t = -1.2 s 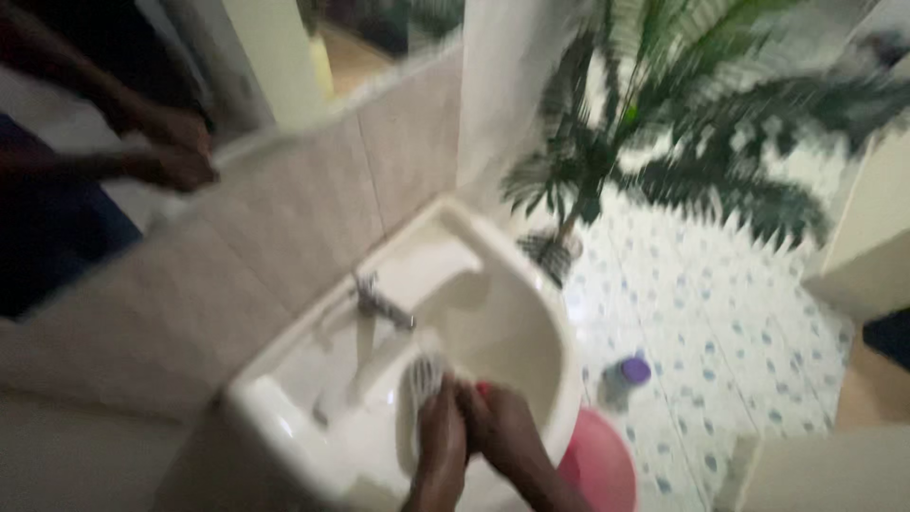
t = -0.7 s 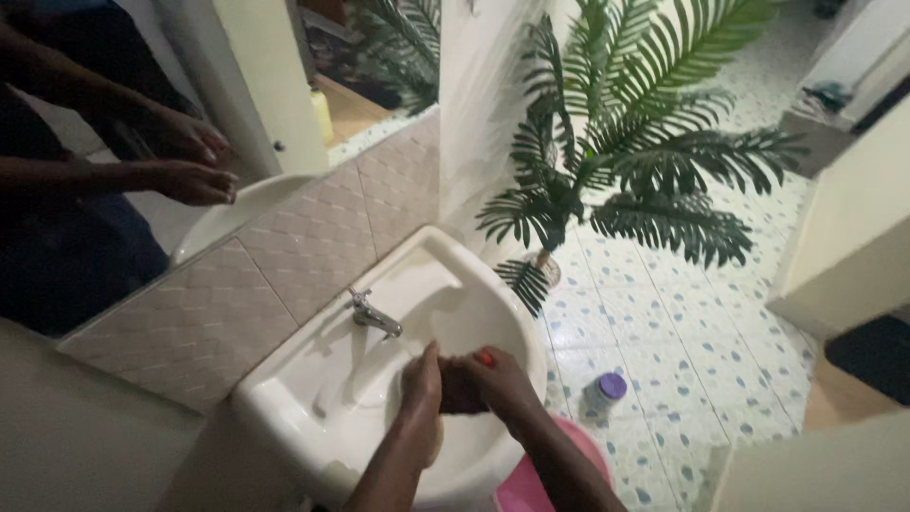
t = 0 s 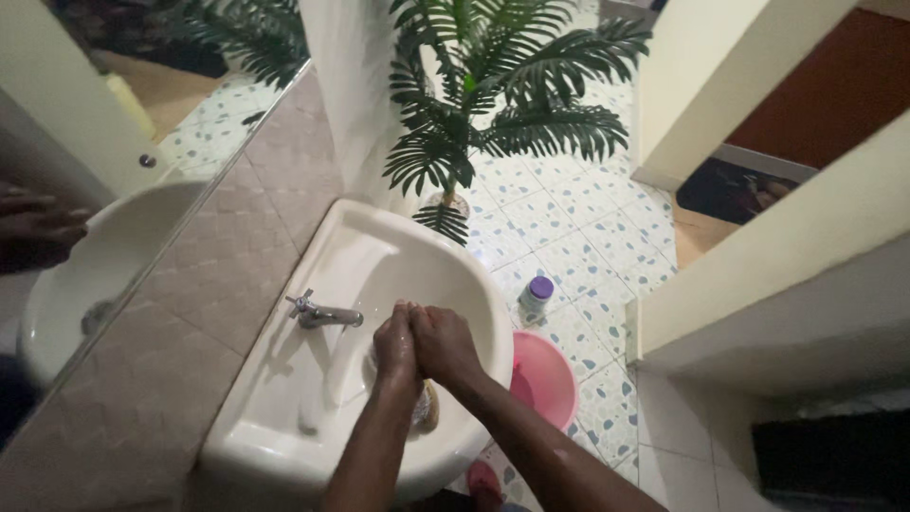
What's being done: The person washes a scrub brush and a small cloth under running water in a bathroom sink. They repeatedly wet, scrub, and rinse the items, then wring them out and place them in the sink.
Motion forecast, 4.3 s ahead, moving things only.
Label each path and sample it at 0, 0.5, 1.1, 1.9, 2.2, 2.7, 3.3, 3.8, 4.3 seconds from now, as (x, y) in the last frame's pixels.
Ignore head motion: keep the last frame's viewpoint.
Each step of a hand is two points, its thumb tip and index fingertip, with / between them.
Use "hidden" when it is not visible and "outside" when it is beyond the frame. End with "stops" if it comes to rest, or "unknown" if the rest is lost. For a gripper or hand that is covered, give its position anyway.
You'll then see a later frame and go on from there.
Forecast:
dark red scouring cloth: (415, 334) (412, 355) (386, 350) (395, 351) (396, 348) (415, 343) (426, 349) (416, 396) (327, 374)
left hand: (399, 306)/(421, 313) (344, 314)/(318, 335) (317, 303)/(300, 309) (311, 314)/(301, 308) (313, 317)/(294, 306) (389, 309)/(389, 329) (398, 321)/(397, 338) (384, 384)/(377, 393) (322, 419)/(319, 425)
right hand: (415, 305)/(413, 329) (401, 338)/(400, 335) (376, 331)/(370, 329) (387, 332)/(379, 332) (401, 329)/(390, 332) (411, 325)/(404, 320) (438, 327)/(437, 328) (437, 376)/(435, 373) (374, 387)/(368, 391)

